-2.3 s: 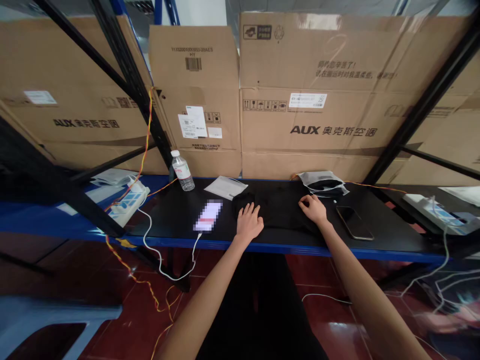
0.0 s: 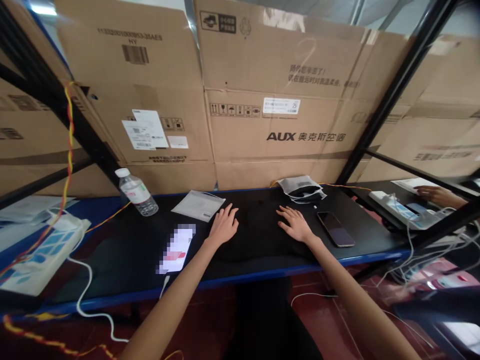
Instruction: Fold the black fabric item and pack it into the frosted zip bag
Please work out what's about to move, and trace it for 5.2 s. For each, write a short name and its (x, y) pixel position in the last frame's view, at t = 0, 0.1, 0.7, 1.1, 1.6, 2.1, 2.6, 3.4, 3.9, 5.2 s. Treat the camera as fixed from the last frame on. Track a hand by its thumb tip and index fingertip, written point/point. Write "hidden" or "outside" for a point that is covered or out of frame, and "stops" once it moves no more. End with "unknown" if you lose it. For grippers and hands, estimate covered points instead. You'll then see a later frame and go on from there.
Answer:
black fabric garment: (259, 232) (257, 233) (255, 233) (255, 232) (258, 236) (259, 238) (258, 236) (254, 237) (259, 228) (258, 221)
left hand: (234, 219)/(238, 210) (233, 221)/(237, 212) (232, 207)/(236, 205) (231, 205)/(234, 202) (230, 215)/(234, 216) (230, 222)/(234, 225) (233, 226)/(237, 226) (225, 258)/(233, 253) (224, 224)/(224, 225) (244, 221)/(244, 225)
right hand: (280, 222)/(276, 213) (278, 218)/(277, 214) (271, 199)/(277, 197) (273, 199)/(276, 187) (285, 211)/(279, 210) (285, 220)/(283, 216) (283, 219)/(283, 218) (297, 253)/(289, 245) (289, 219)/(288, 218) (283, 213)/(280, 211)

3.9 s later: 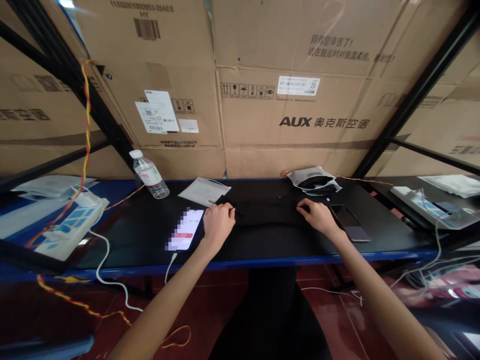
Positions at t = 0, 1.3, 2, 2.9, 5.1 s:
black fabric garment: (266, 216) (266, 209) (265, 208) (259, 210) (278, 209)
left hand: (232, 209)/(232, 210) (251, 208)/(251, 213) (242, 207)/(244, 204) (251, 215)/(251, 214) (259, 193)/(261, 194)
right hand: (299, 208)/(298, 208) (292, 203)/(290, 200) (292, 201)/(290, 200) (250, 211)/(245, 200) (262, 191)/(262, 203)

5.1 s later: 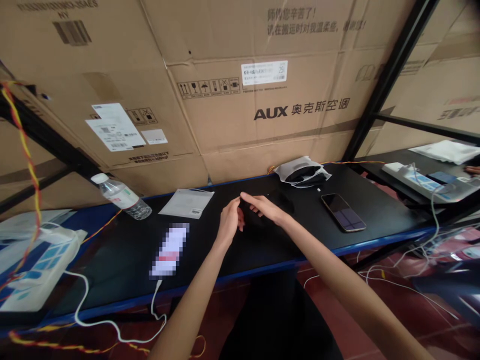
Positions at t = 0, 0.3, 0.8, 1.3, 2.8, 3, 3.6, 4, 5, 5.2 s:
black fabric garment: (264, 213) (273, 208) (274, 202) (251, 199) (259, 214) (259, 212) (243, 195) (240, 210) (250, 225) (251, 235)
left hand: (241, 200)/(245, 198) (243, 202)/(243, 205) (267, 197)/(266, 198) (248, 209)/(252, 197) unknown
right hand: (244, 197)/(247, 208) (272, 198)/(272, 197) (281, 191)/(280, 193) (257, 183)/(258, 178) (251, 185)/(264, 199) (256, 180)/(261, 191) (248, 195)/(258, 198) (238, 200)/(239, 202) (283, 244)/(281, 238) (272, 233)/(275, 236)

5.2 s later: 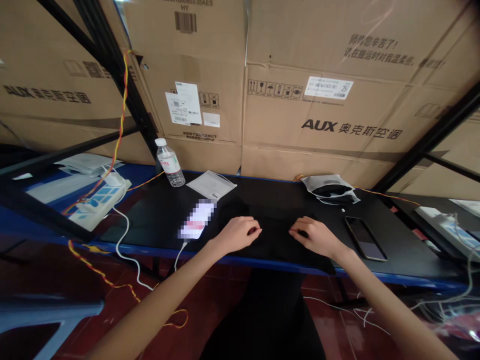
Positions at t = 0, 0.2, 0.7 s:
left hand: (258, 233)/(256, 238) (261, 211)/(265, 209) (268, 218)/(266, 205)
right hand: (294, 232)/(294, 237) (294, 211)/(285, 204) (285, 206)/(282, 197)

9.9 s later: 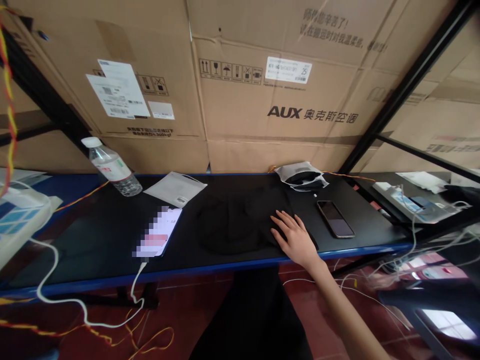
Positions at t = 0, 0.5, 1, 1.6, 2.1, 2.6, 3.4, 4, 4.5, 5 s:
right hand: (274, 231)/(270, 218) (275, 230)/(271, 218) (272, 213)/(271, 208) (258, 198)/(263, 183) (267, 190)/(271, 181) (272, 187)/(277, 179) (276, 184)/(280, 172) (281, 185)/(277, 180) (287, 195)/(286, 194) (281, 188)/(285, 201)

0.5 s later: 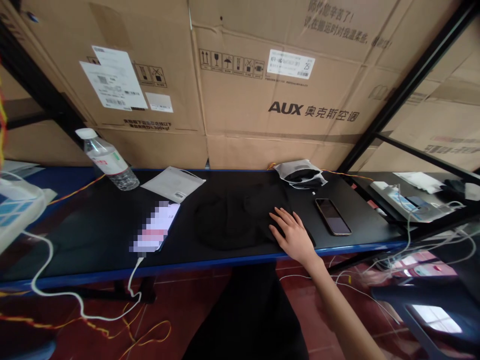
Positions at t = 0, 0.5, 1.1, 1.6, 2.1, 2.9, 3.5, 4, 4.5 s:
black fabric garment: (247, 217) (245, 217) (249, 212) (253, 209) (251, 208) (253, 209) (255, 210) (255, 216) (255, 217)
right hand: (272, 227)/(268, 215) (270, 209)/(268, 205) (256, 195)/(261, 180) (265, 187)/(270, 179) (270, 185)/(275, 176) (274, 182)/(279, 169) (279, 182)/(276, 177) (285, 192)/(284, 191) (279, 185)/(283, 199)

